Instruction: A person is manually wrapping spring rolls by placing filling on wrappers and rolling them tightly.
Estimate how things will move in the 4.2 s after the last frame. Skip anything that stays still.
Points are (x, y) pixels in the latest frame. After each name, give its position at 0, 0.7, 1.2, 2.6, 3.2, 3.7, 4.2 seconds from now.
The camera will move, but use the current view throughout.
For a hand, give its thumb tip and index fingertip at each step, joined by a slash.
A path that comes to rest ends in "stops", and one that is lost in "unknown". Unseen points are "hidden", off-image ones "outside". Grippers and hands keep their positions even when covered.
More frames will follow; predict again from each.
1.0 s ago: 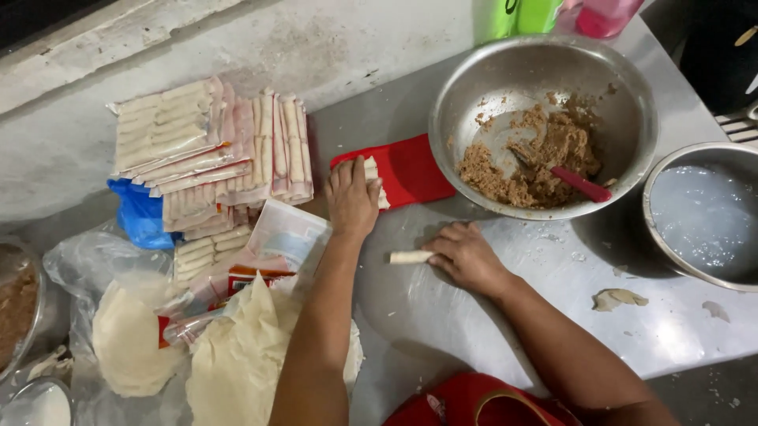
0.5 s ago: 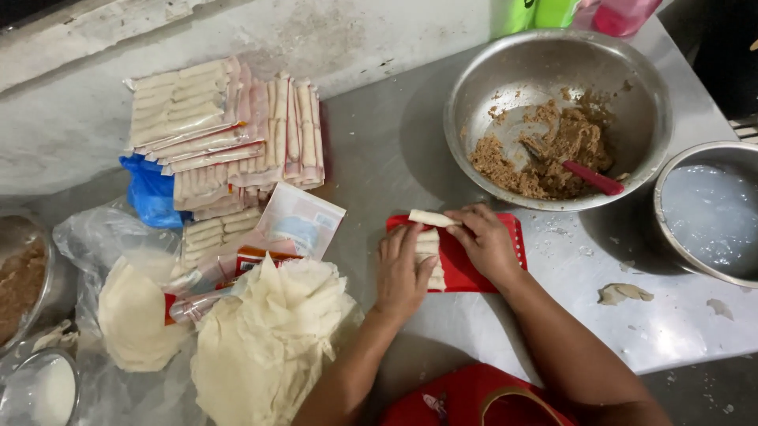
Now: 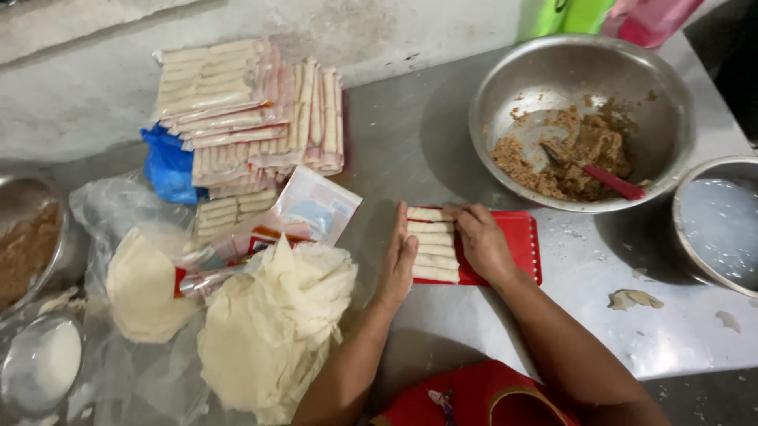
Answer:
red rectangular tray: (471, 247) (434, 172) (432, 156) stops
rolled spring roll: (430, 214) (402, 127) stops
thin round spring roll wrapper: hidden (309, 273) (397, 266) (460, 251) stops
red-handled fork: (595, 173) (595, 173) (595, 173) (615, 138) (611, 174) (503, 258) (491, 278)
left hand: (411, 236)/(402, 204) (273, 258)/(273, 253) (364, 257)/(366, 247) (448, 320)/(461, 304) (531, 257)/(543, 199) (448, 298)/(425, 239) (449, 297)/(425, 238)
right hand: (455, 222)/(445, 210) (404, 229)/(405, 189) (410, 263)/(408, 259) (634, 154)/(613, 146) (614, 181)/(606, 176) (534, 271)/(508, 249) (519, 285)/(499, 280)

